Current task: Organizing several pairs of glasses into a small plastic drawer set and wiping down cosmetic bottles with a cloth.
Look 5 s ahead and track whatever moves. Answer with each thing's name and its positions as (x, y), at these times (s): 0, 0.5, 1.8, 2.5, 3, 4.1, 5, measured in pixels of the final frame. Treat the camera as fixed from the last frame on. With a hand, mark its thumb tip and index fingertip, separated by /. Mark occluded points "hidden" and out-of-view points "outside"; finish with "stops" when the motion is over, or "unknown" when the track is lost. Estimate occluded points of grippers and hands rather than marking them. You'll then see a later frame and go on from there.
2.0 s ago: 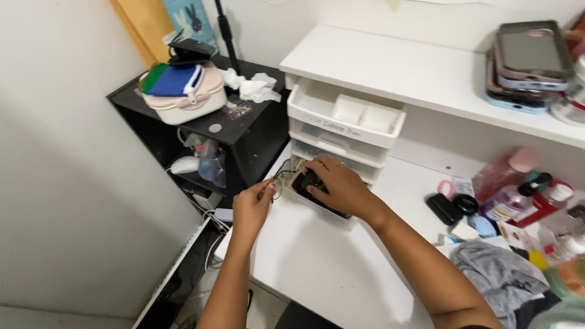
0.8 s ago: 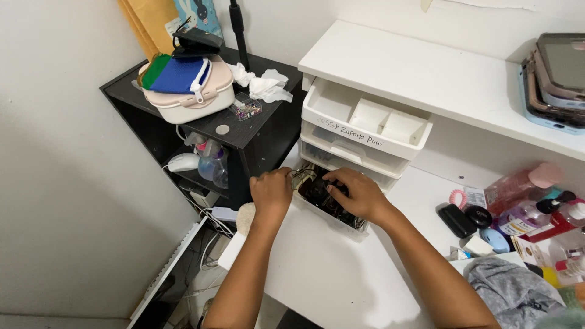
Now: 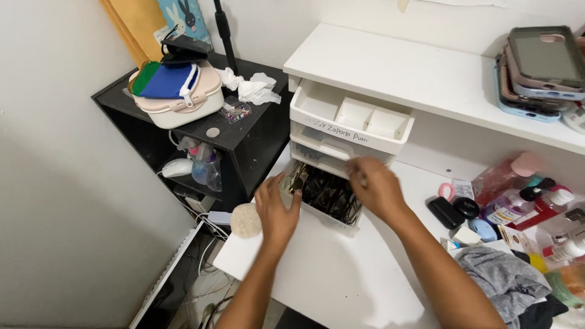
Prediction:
clear plastic drawer full of glasses: (322, 198) (326, 192) (343, 181) stops
gray cloth: (503, 281) (503, 281) (488, 308) (437, 270) outside (431, 319) (462, 266)
white printed sachet: (484, 249) (484, 249) (484, 249) (484, 249) (481, 258) (435, 247) (433, 224)
black drawstring pouch: (544, 313) (544, 313) (544, 313) (544, 313) outside (470, 322) (560, 286)
left hand: (300, 193)/(281, 174) (299, 194)/(297, 192) (433, 216)/(428, 205) (443, 227)/(449, 227) (451, 237)/(454, 219) (407, 252)/(408, 231) (401, 230)/(406, 208)
right hand: (349, 177)/(346, 167) (380, 147)/(381, 133) (489, 280)/(503, 268) (470, 288)/(474, 275) outside outside/(451, 314) (476, 271)/(484, 244)

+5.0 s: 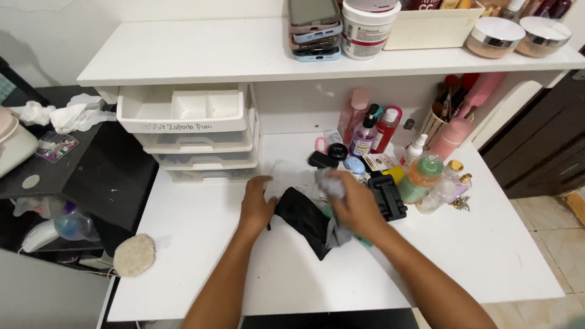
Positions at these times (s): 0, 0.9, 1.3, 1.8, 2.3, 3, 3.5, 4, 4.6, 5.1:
gray cloth: (333, 203) (294, 228) (320, 190) (323, 187) (263, 231) (282, 281) (360, 285) (465, 242) (281, 252) (291, 243)
white printed sachet: (287, 181) (347, 216) (317, 226) (295, 221) (204, 206) (216, 230) (340, 244) (344, 229) (324, 225) (245, 227)
left hand: (274, 197)/(269, 177) (295, 206)/(311, 200) (277, 202)/(318, 197) (288, 228)/(299, 208) (187, 224)/(200, 203) (196, 246)/(214, 230) (323, 249)/(340, 248) (334, 232)/(343, 226) (309, 226)/(321, 219) (222, 238)/(239, 221)
right hand: (328, 204)/(328, 179) (300, 253)/(282, 237) (328, 218)/(312, 198) (323, 208)/(319, 193) (287, 248)/(259, 237) (230, 310)/(230, 297) (366, 287)/(364, 272) (458, 260)/(457, 239) (306, 285)/(305, 275) (292, 245)/(285, 241)

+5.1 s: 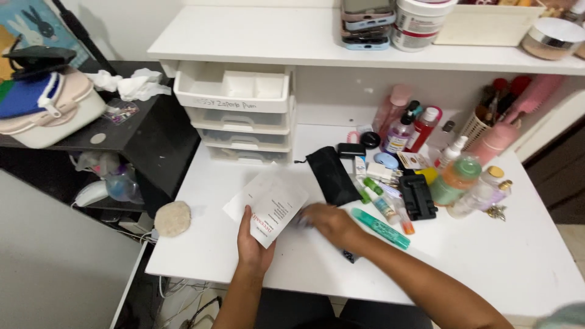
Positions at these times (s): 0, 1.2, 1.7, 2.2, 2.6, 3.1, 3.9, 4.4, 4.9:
gray cloth: (309, 223) (332, 177) (298, 224) (295, 224) (343, 185) (393, 180) (373, 159) (328, 178) (349, 164)
white printed sachet: (267, 205) (307, 218) (303, 198) (300, 198) (260, 204) (238, 191) stops
black drawstring pouch: (332, 175) (332, 175) (332, 175) (332, 175) (332, 175) (332, 175) (335, 178) (322, 156) (356, 242)
left hand: (247, 208)/(263, 197) (307, 255)/(323, 217) (328, 299)/(321, 267) (331, 299)/(325, 257) (302, 260)/(290, 224) (330, 192)/(314, 183) (331, 166)/(328, 163) (320, 170)/(341, 167) (354, 204)/(366, 203)
right hand: (310, 225)/(303, 220) (338, 169)/(337, 157) (298, 254)/(280, 246) (298, 249)/(277, 242) (352, 176)/(345, 163) (412, 162)/(402, 156) (380, 172)/(379, 154) (333, 216)/(316, 198) (344, 199)/(330, 181)

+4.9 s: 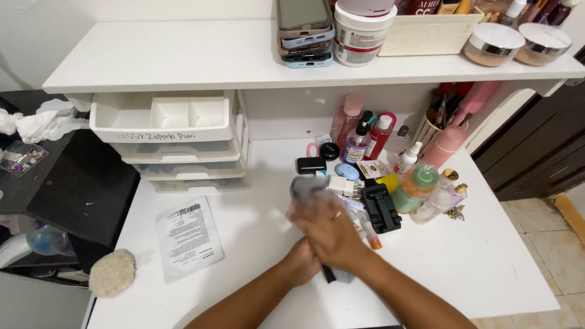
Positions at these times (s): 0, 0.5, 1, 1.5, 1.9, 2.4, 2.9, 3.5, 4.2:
clear plastic drawer with black-framed glasses: (190, 171) (190, 171) (190, 171) (190, 171) (190, 171) (190, 171) (193, 177) (171, 189) (166, 200)
gray cloth: (311, 194) (328, 199) (285, 270) (332, 271) (291, 218) (308, 229) (276, 204) (242, 187) (287, 226)
black drawstring pouch: (329, 272) (272, 209) (272, 222) (307, 262) (275, 262) (236, 233) (182, 211) (162, 253) (153, 293)
left hand: (323, 231)/(336, 225) (250, 190)/(269, 180) (269, 190)/(283, 188) (314, 229)/(331, 235) (274, 185)/(298, 186) (223, 202)/(236, 196) (168, 188)/(184, 176) (161, 214)/(171, 210) (135, 256)/(158, 243)
right hand: (309, 232)/(292, 216) (332, 206)/(327, 189) (297, 262)/(282, 252) (315, 222)/(303, 201) (301, 265)/(279, 259) (318, 213)/(293, 194) (255, 159)/(250, 155) (215, 139)/(227, 140) (250, 213)/(254, 208)

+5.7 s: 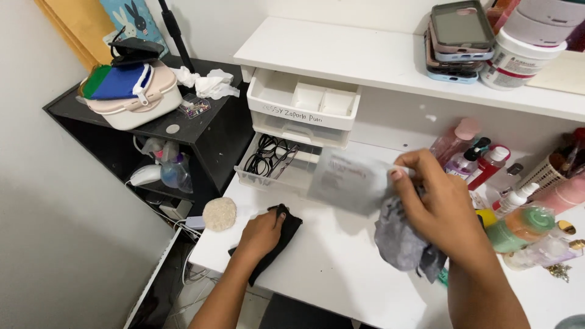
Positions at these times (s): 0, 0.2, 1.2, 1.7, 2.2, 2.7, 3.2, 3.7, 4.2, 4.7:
gray cloth: (406, 238) (375, 208) (336, 219) (344, 209) (349, 205) (366, 193) (473, 225) (464, 225) (442, 215) (446, 216)
white printed sachet: (351, 181) (341, 140) (311, 162) (308, 161) (311, 160) (316, 164) stops
black drawstring pouch: (276, 239) (278, 229) (280, 219) stops
left hand: (283, 215)/(278, 222) (284, 204)/(279, 205) (284, 170)/(286, 165) (277, 172)/(280, 167) (298, 174)/(289, 178) (315, 176)/(305, 186) (415, 214)/(396, 219) (411, 207)/(399, 209) (397, 188)/(432, 184) (421, 209)/(454, 219)
right hand: (395, 174)/(402, 167) (372, 145)/(375, 141) (334, 194)/(326, 174) (325, 176)/(318, 172) (310, 182)/(328, 186) (345, 168)/(339, 159) (493, 225)/(493, 188) (481, 212)/(492, 200) (411, 247)/(421, 213) (451, 235)/(465, 196)

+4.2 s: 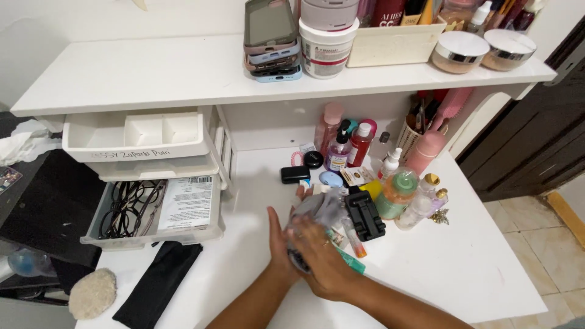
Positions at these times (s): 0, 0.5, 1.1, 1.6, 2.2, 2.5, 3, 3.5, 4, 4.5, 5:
gray cloth: (318, 218) (322, 216) (312, 230) (360, 214) (367, 207) (367, 209) (326, 222) (353, 227) (322, 247) (330, 240) (342, 228)
small clear bottle with green cap: hidden hidden hidden (312, 233) (302, 222) (305, 225) (294, 219) (312, 238) (287, 225) (294, 227) (300, 229)
small white-capped bottle with teal label: (324, 232) (324, 232) (324, 232) (324, 232) (324, 232) (324, 232) (332, 226) (341, 221) (303, 216) (310, 217) (317, 217)
left hand: (267, 205)/(303, 187) (298, 217)/(334, 213) (298, 217)/(310, 208) (286, 216)/(318, 217) (309, 222)/(309, 211) (307, 231)/(313, 218) (309, 227)/(310, 211) (332, 238)/(331, 225) (300, 219)/(307, 208) (310, 239)/(316, 224) (314, 227)/(318, 216)
right hand: (302, 259)/(295, 225) (334, 232)/(330, 192) (326, 234)/(323, 211) (371, 206)/(375, 183) (368, 208)/(368, 190) (364, 202)/(369, 187) (340, 224)/(328, 199) (357, 220)/(344, 212) (341, 252)/(326, 223) (336, 236)/(329, 217) (350, 221)/(347, 188)

